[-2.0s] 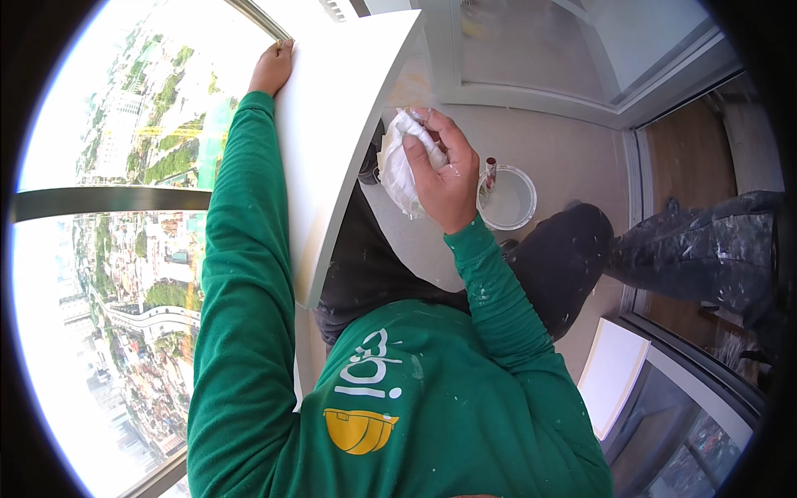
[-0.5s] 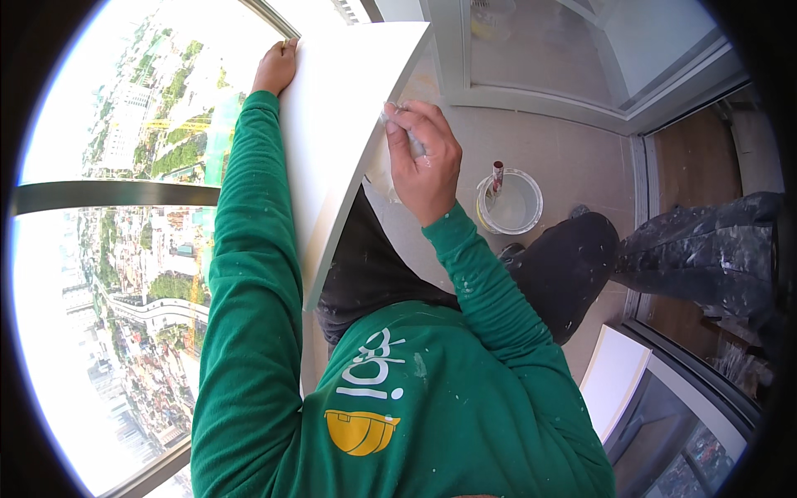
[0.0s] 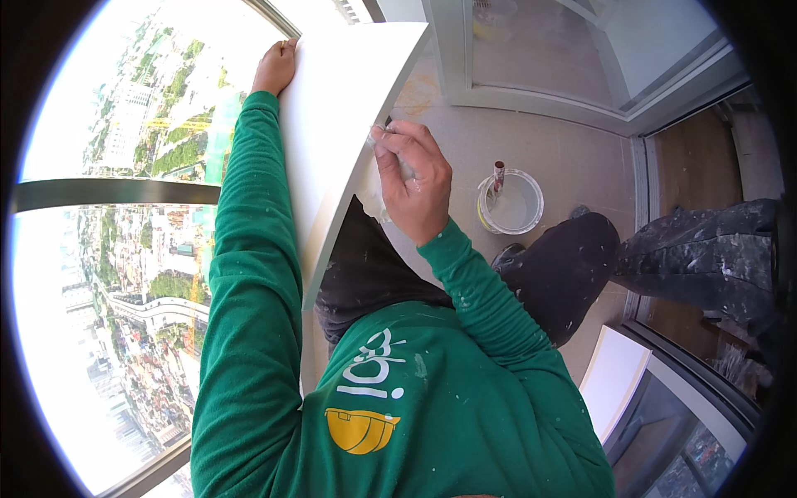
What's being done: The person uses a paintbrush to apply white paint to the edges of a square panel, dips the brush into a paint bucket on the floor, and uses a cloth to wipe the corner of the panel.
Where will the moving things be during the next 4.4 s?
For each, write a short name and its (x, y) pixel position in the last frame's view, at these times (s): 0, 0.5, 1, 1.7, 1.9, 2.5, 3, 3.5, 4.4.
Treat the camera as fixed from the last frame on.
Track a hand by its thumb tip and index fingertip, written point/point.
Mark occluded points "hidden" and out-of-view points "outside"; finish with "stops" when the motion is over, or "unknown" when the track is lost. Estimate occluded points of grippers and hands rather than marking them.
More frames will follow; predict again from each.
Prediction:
white square panel with taped edges: (334, 134) (336, 129) (339, 132) (344, 137) (346, 137) (352, 136) (346, 133) (352, 136) (358, 132)
crumpled white cloth: (386, 172) (395, 158) (403, 130) (398, 173) (408, 167) (415, 158) (402, 180) (390, 222) (437, 138)
right hand: (383, 147)/(380, 134) (395, 127)/(394, 118) (405, 100)/(404, 93) (399, 144)/(400, 136) (410, 136)/(411, 130) (420, 128)/(423, 121) (402, 152)/(405, 146) (379, 204)/(380, 194) (442, 101)/(449, 97)

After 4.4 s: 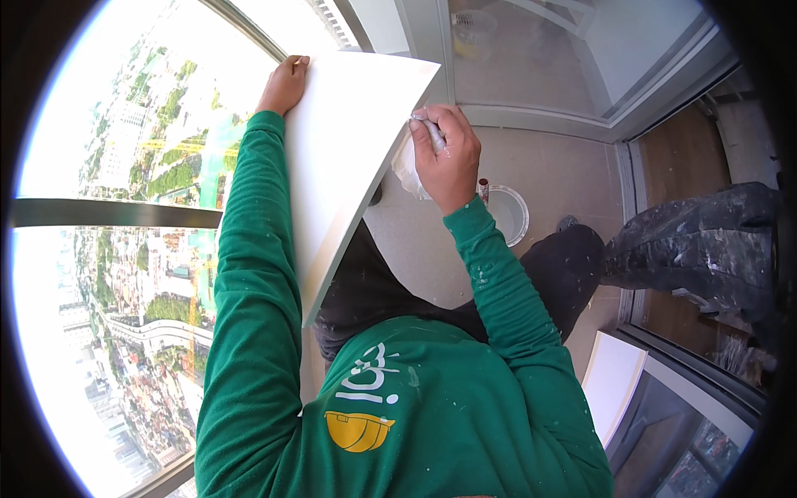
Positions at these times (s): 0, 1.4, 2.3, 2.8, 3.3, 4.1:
white square panel with taped edges: (342, 154) (345, 143) (344, 172) (343, 172) (333, 159) (350, 138)
crumpled white cloth: (415, 157) (450, 92) (376, 263) (438, 332) (577, 348) hidden
left hand: (305, 56)/(300, 58) (303, 43)/(298, 47) (302, 68)/(296, 69) (299, 73)/(295, 73) (293, 67)/(290, 68) (301, 67)/(301, 72)
right hand: (418, 120)/(425, 116) (448, 53)/(454, 52) (371, 236)/(378, 229) (433, 312)/(436, 304) (597, 330)/(599, 328) unknown

